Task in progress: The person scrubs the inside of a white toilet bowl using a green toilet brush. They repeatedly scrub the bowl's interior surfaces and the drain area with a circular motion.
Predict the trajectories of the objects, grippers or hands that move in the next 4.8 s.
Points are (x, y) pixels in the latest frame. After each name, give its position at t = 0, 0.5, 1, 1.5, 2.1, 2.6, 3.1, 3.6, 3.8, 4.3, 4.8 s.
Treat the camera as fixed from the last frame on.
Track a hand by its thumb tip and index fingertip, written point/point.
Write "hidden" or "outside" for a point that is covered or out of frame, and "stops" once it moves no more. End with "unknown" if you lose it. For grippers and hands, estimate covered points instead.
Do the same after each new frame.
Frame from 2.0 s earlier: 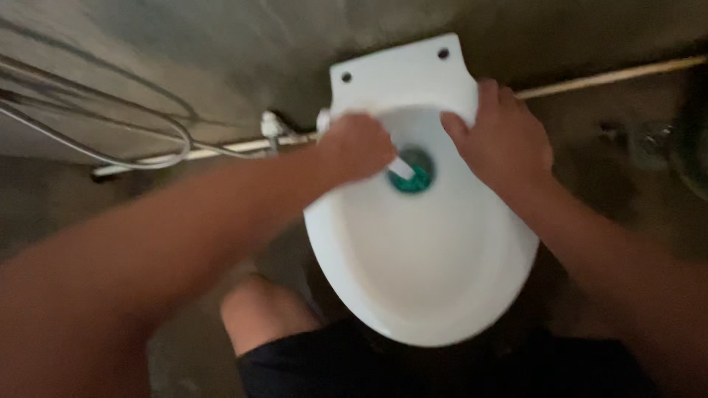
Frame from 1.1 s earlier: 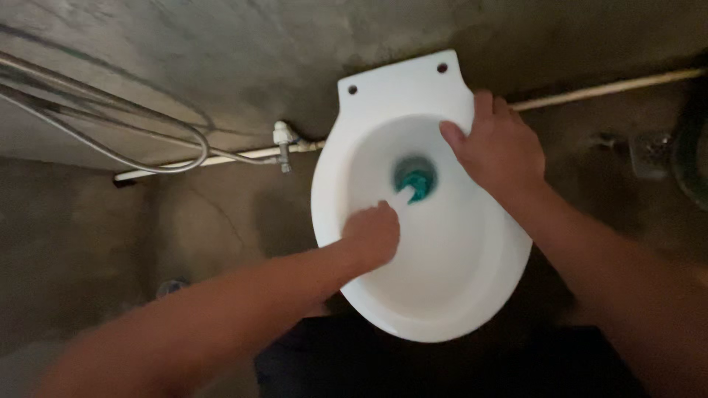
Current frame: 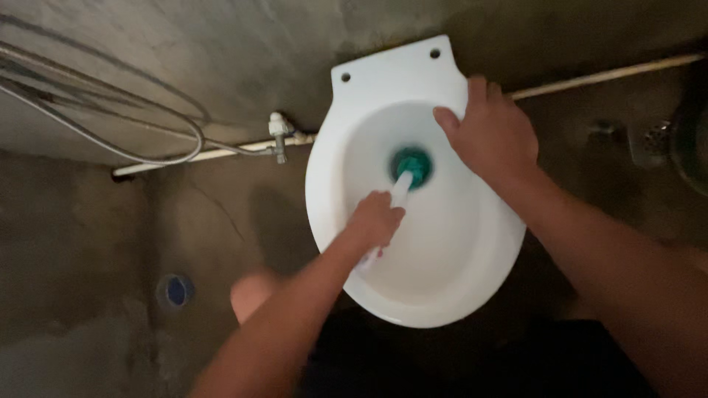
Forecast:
green toilet brush with white handle: (395, 200) (396, 201) (402, 204) (393, 186) (417, 192) (394, 188) (427, 202) (432, 204) (433, 188) (427, 187) (408, 213)
left hand: (400, 209)/(390, 211) (405, 211)/(396, 215) (411, 208)/(408, 218) (383, 194)/(378, 193) (426, 180)/(430, 194) (390, 213)/(387, 196) (428, 191)/(444, 203) (390, 190)/(396, 205) (347, 164)/(319, 136) (348, 158)/(314, 122) (349, 157)/(315, 122)
right hand: (439, 115)/(476, 87) (441, 113)/(479, 85) (439, 115)/(474, 87) (436, 113)/(473, 85) (439, 114)/(474, 86) (440, 114)/(474, 93) (443, 108)/(477, 68) (450, 237)/(449, 226) (469, 199)/(457, 193) (450, 211)/(448, 191) (412, 236)/(426, 221)

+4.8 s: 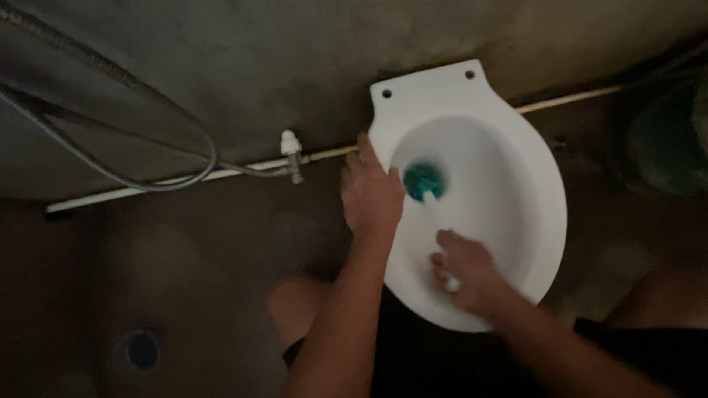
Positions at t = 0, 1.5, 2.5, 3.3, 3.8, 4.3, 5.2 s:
green toilet brush with white handle: (436, 219) (451, 202) (453, 194) (421, 209) (422, 203) (414, 187) (410, 203)
left hand: (390, 166)/(355, 132) (389, 161)/(353, 126) (388, 164)/(354, 129) (426, 254)/(416, 240) (400, 237)/(413, 201) (393, 213)/(402, 175) (412, 225)/(404, 226)
right hand: (448, 240)/(451, 224) (467, 226)/(461, 199) (476, 231)/(468, 216) (481, 133)/(505, 69) (487, 137)/(503, 70) (484, 134)/(503, 69) (487, 131)/(503, 68)

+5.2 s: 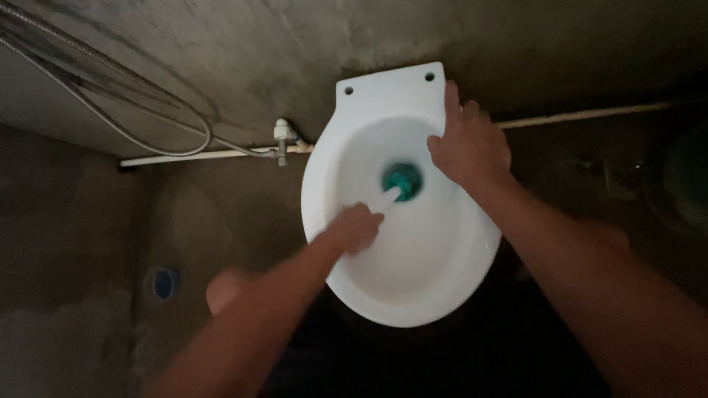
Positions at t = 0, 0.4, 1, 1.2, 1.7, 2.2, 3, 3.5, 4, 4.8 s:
green toilet brush with white handle: (379, 206) (407, 213) (395, 220) (407, 219) (384, 203) (399, 220) (393, 217) (383, 201) (396, 216) (377, 208)
left hand: (375, 227)/(372, 227) (415, 219)/(430, 231) (403, 229)/(404, 236) (413, 220)/(429, 230) (386, 217)/(370, 222) (403, 217)/(417, 238) (404, 217)/(414, 221) (373, 234)/(370, 229) (395, 209)/(407, 226) (340, 235)/(375, 200)
right hand: (434, 143)/(455, 83) (434, 144)/(457, 88) (434, 146)/(459, 95) stops

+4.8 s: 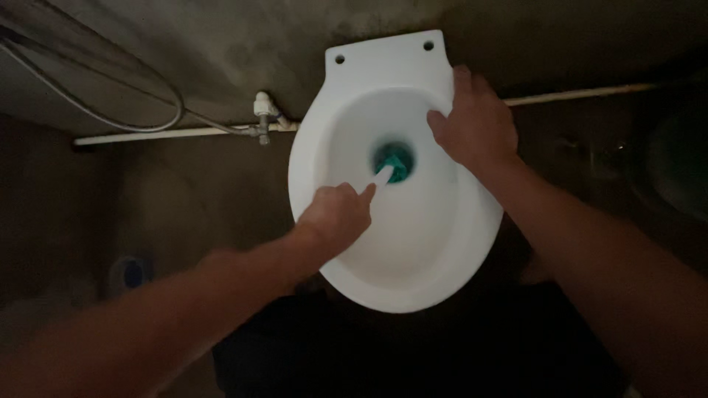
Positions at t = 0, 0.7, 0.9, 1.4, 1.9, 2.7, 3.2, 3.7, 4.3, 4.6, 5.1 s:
green toilet brush with white handle: (373, 189) (374, 197) (377, 186) (383, 196) (376, 193) (380, 199) (408, 198) (384, 199) (415, 194) (395, 195) (409, 197)
left hand: (333, 219)/(370, 181) (379, 224)/(371, 215) (349, 215)/(363, 182) (388, 220)/(378, 212) (347, 233)/(360, 191) (375, 239)/(375, 224) (455, 246)/(434, 228) (378, 250)/(381, 227) (431, 203)/(437, 209) (406, 235)/(407, 225) (423, 203)/(433, 210)
right hand: (434, 118)/(464, 71) (433, 119)/(462, 72) (433, 117)/(463, 69) (436, 121)/(465, 79) (433, 116)/(463, 69) (435, 121)/(466, 75) (434, 114)/(466, 69) (435, 118)/(464, 75) (434, 117)/(464, 73) (435, 116)/(467, 70) (439, 103)/(465, 59)

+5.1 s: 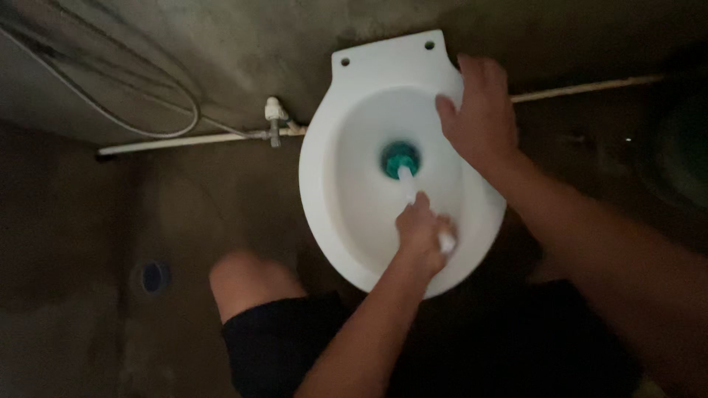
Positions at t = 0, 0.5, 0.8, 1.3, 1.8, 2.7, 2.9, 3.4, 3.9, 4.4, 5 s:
green toilet brush with white handle: (414, 192) (423, 183) (425, 161) (388, 201) (399, 196) (414, 184) (409, 165) (400, 194) (407, 184) (409, 174) (370, 196)
left hand: (427, 198)/(438, 205) (419, 193)/(429, 197) (351, 121)/(320, 91) (353, 125)/(325, 102) (351, 122)/(322, 97) (347, 116)/(319, 94) (348, 118)/(318, 94) (347, 120)/(316, 94) (349, 116)/(320, 94) (352, 124)/(324, 102) (385, 190)/(378, 209)
right hand: (439, 98)/(462, 54) (434, 222)/(443, 199) (460, 178)/(438, 160) (377, 217)/(388, 220) (398, 221)/(404, 221) (417, 212)/(428, 183) (449, 193)/(437, 167) (397, 209)/(419, 194) (403, 197)/(423, 195) (403, 198)/(419, 199) (384, 195)/(383, 208)

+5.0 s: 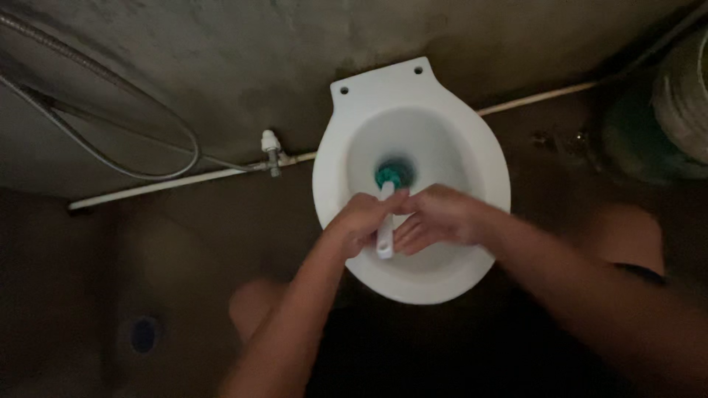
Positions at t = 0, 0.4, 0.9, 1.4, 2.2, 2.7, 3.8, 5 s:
green toilet brush with white handle: (386, 209) (383, 207) (379, 204) (411, 203) (393, 201) (389, 192) (391, 209) (423, 158)
left hand: (400, 201)/(392, 221) (381, 218)/(386, 232) (390, 218)/(377, 217) (437, 217)/(435, 224) (380, 236)/(378, 202) (398, 206)/(388, 207) (397, 215)/(385, 225) (388, 139)/(385, 151)
right hand: (402, 205)/(400, 218) (431, 129)/(448, 76) (433, 127)/(448, 79) (435, 128)/(449, 90) (436, 127)/(453, 81) (437, 126)/(453, 79) (438, 129)/(453, 90) (428, 151)/(424, 141)

